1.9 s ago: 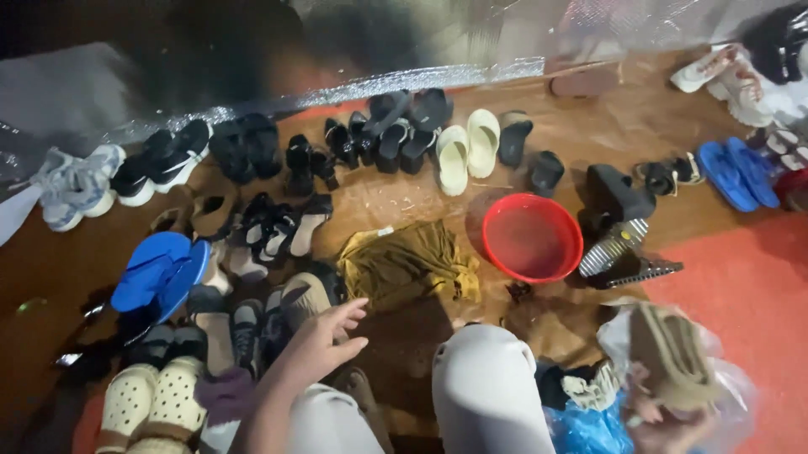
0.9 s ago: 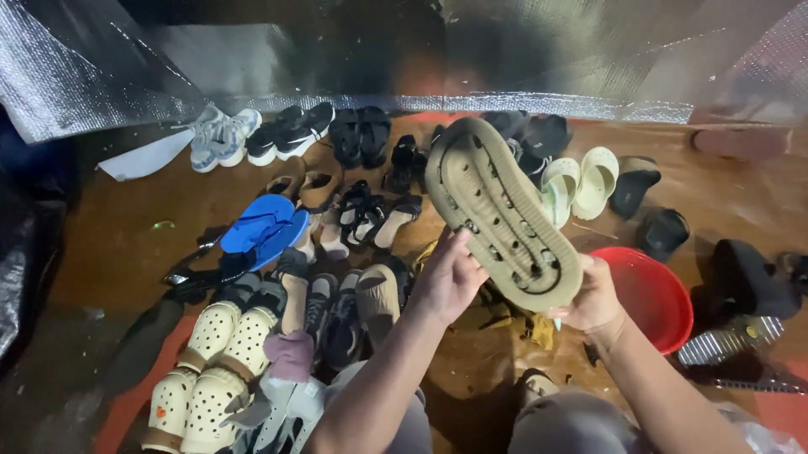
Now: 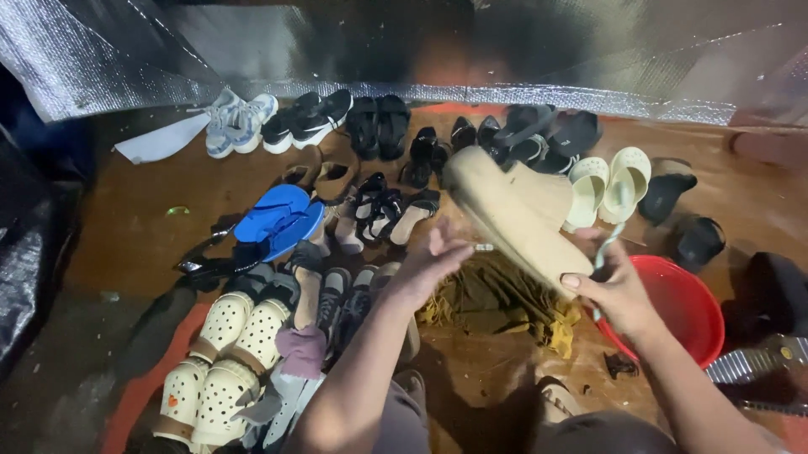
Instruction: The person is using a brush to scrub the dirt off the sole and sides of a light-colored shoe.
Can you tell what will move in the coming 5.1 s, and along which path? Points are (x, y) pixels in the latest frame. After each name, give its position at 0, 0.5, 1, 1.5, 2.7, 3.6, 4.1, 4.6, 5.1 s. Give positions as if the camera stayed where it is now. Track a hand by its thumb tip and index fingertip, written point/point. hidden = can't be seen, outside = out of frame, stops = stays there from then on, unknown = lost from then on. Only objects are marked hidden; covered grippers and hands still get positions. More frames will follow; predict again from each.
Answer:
beige slide sandal: (518, 221) (538, 261) (534, 269) (486, 247) (471, 230) (490, 242) (493, 241) (475, 224) (483, 223)
white and green toothbrush: (602, 256) (567, 279) (577, 245) (648, 275) (569, 262) (532, 196) (547, 193) (521, 250) (528, 240)
left hand: (480, 243)/(449, 207) (492, 318)/(485, 222) (504, 305)/(508, 235) (467, 245)/(466, 246) (463, 236)/(437, 217) (490, 242)/(461, 220) (489, 242)/(460, 219) (468, 214)/(437, 210) (481, 204)/(445, 206)
right hand: (562, 282)/(579, 232) (600, 290)/(587, 243) (592, 288)/(581, 222) (662, 300)/(650, 279) (600, 313)/(591, 284) (552, 235)/(546, 215) (562, 236)/(556, 217) (549, 290)/(540, 276) (552, 280)/(545, 271)

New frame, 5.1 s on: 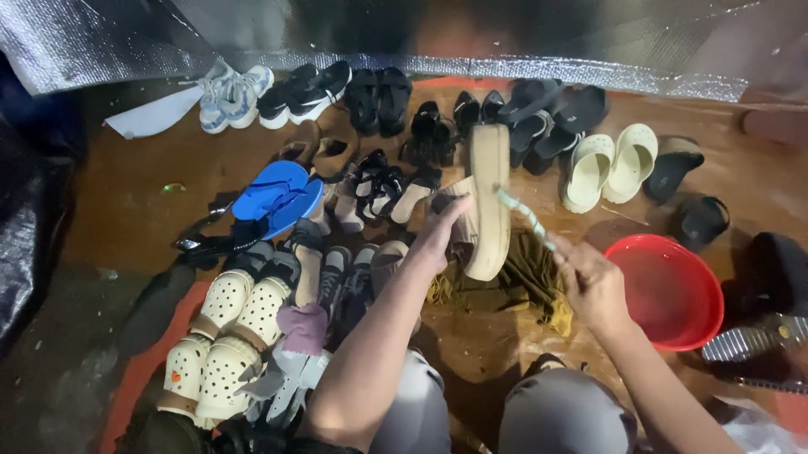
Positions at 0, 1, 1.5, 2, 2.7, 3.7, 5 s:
beige slide sandal: (486, 204) (491, 221) (491, 218) (472, 203) (465, 200) (449, 210) (453, 213)
white and green toothbrush: (532, 221) (537, 213) (545, 217) (504, 244) (522, 222) (641, 308) (545, 231)
left hand: (485, 184)/(446, 186) (495, 228)/(469, 193) (483, 214)/(459, 193) (465, 195)/(436, 186) (462, 185)/(440, 183) (437, 208)/(413, 202) (450, 210)/(425, 210)
right hand: (556, 261)/(548, 253) (565, 245)/(564, 244) (552, 243)/(548, 237) (546, 284)/(530, 264) (558, 260)/(546, 245) (643, 309)/(650, 320) (580, 270)/(556, 245)

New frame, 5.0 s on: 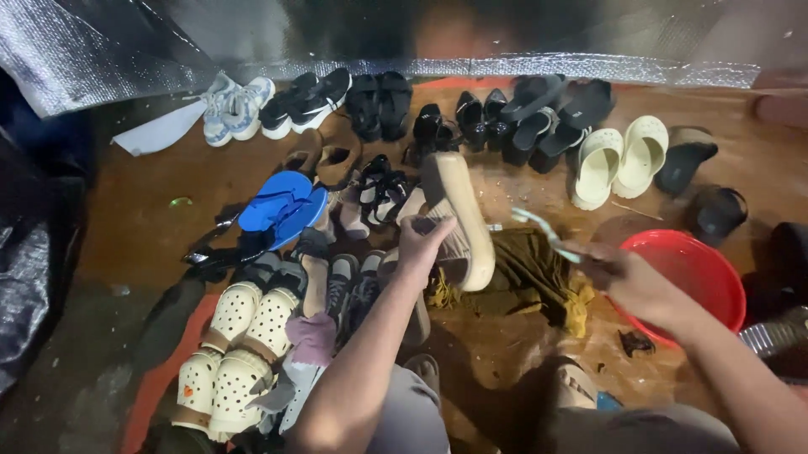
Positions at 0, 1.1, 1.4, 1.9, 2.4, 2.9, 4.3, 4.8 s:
beige slide sandal: (457, 221) (461, 218) (458, 219) (471, 231) (478, 241) (451, 215) stops
white and green toothbrush: (552, 237) (502, 251) (504, 271) (506, 248) (527, 229) (478, 287) (492, 273) (494, 277)
left hand: (453, 218)/(428, 219) (448, 215)/(430, 215) (449, 215)/(431, 213) (468, 226)/(447, 212) (471, 244)/(452, 218) (439, 221)/(422, 210) (443, 196)/(423, 208) (442, 196)/(425, 209)
right hand: (589, 276)/(564, 251) (523, 307)/(517, 272) (524, 319)/(516, 291) (525, 297)/(519, 268) (537, 275)/(532, 246) (497, 328)/(491, 300) (507, 319)/(502, 290) (511, 326)/(505, 296)

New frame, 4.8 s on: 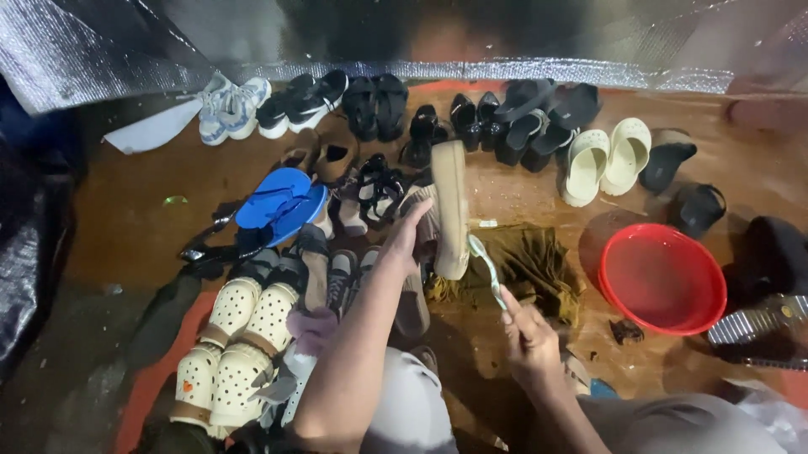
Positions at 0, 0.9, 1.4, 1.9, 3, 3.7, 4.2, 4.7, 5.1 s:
beige slide sandal: (447, 211) (456, 205) (449, 194) (439, 202) (482, 199) (431, 218) (463, 243) (467, 254) (463, 252)
white and green toothbrush: (490, 269) (488, 257) (494, 260) (498, 259) (562, 134) (641, 257) (639, 312) (551, 241) (530, 232)
left hand: (440, 192)/(421, 206) (439, 203)/(436, 201) (431, 195)/(419, 203) (427, 186)/(414, 208) (477, 188)/(463, 208) (476, 228)/(461, 238) (501, 266)/(495, 247) (505, 264)/(495, 283) (501, 266)/(488, 280)
right hand: (507, 315)/(501, 286) (513, 308)/(502, 279) (509, 309)/(507, 279) (507, 306)/(510, 276) (529, 186)/(568, 163) (644, 272)/(646, 283) (633, 314)/(643, 329) (563, 277)/(557, 270) (537, 270)/(534, 249)

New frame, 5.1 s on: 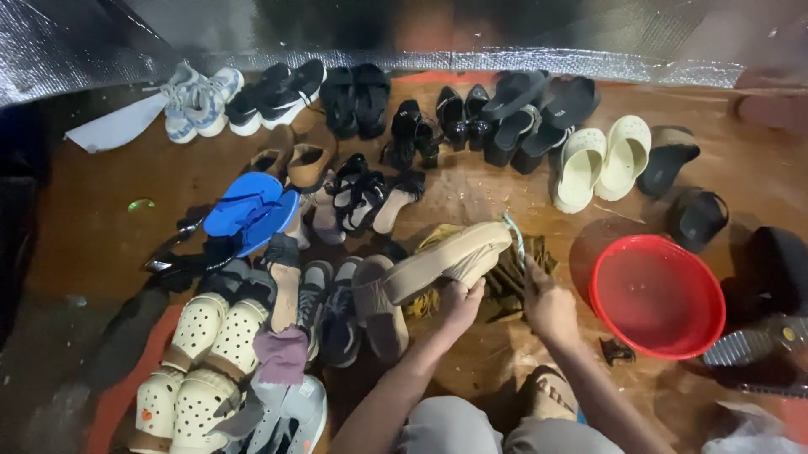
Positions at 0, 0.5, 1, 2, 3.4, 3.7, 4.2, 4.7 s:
beige slide sandal: (447, 262) (443, 267) (442, 226) (445, 236) (433, 227) (443, 226) (450, 227) (455, 220)
white and green toothbrush: (519, 243) (510, 249) (513, 213) (523, 215) (523, 207) (531, 205) (513, 210) (516, 205)
left hand: (486, 280)/(472, 293) (486, 282)/(476, 295) (484, 255)/(471, 272) (496, 257)/(479, 283) (475, 220)/(462, 238) (475, 227)/(450, 233) (443, 195)/(429, 222) (425, 185)/(415, 216)
right hand: (525, 285)/(522, 262) (516, 287)/(510, 265) (523, 260)/(517, 236) (540, 266)/(537, 240) (526, 253)/(532, 243) (539, 244)/(543, 238) (530, 259)/(528, 249) (534, 253)/(533, 245)

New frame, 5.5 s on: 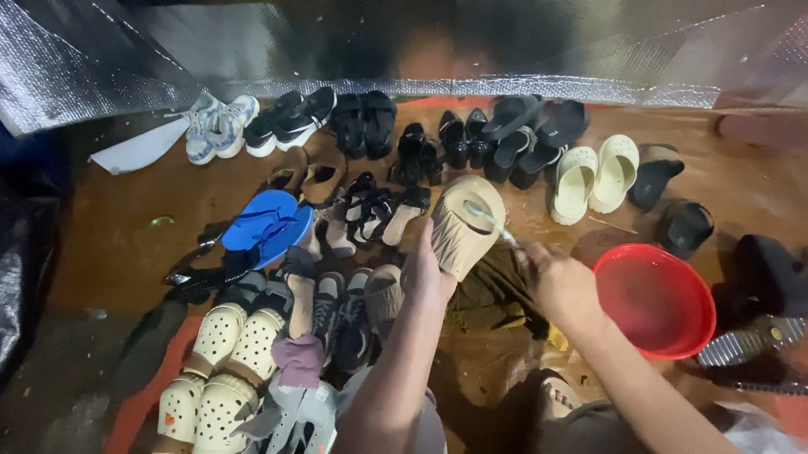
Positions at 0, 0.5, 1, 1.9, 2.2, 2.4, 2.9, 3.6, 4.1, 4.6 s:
beige slide sandal: (465, 227) (464, 228) (464, 237) (462, 225) (455, 225) (449, 226) (447, 223) (435, 210) stops
white and green toothbrush: (500, 228) (508, 241) (645, 315) (618, 248) (521, 231) (517, 229) (528, 222) (545, 195) (523, 216) (512, 221)
left hand: (441, 189)/(432, 228) (446, 196)/(433, 223) (439, 223)/(455, 225) (496, 247)/(496, 251) (491, 241)/(487, 252) (488, 241)/(485, 257) (490, 231)/(485, 253) (482, 225)/(476, 239) (488, 235)/(473, 224) (487, 234)/(475, 227)
right hand: (524, 260)/(526, 252) (538, 275)/(553, 278) (645, 327)/(650, 334) (623, 290)/(619, 273) (549, 281)/(541, 248) (548, 276)/(535, 240) (555, 278)/(533, 240) (566, 244)/(557, 221) (555, 265)/(539, 233) (550, 273)/(531, 233)

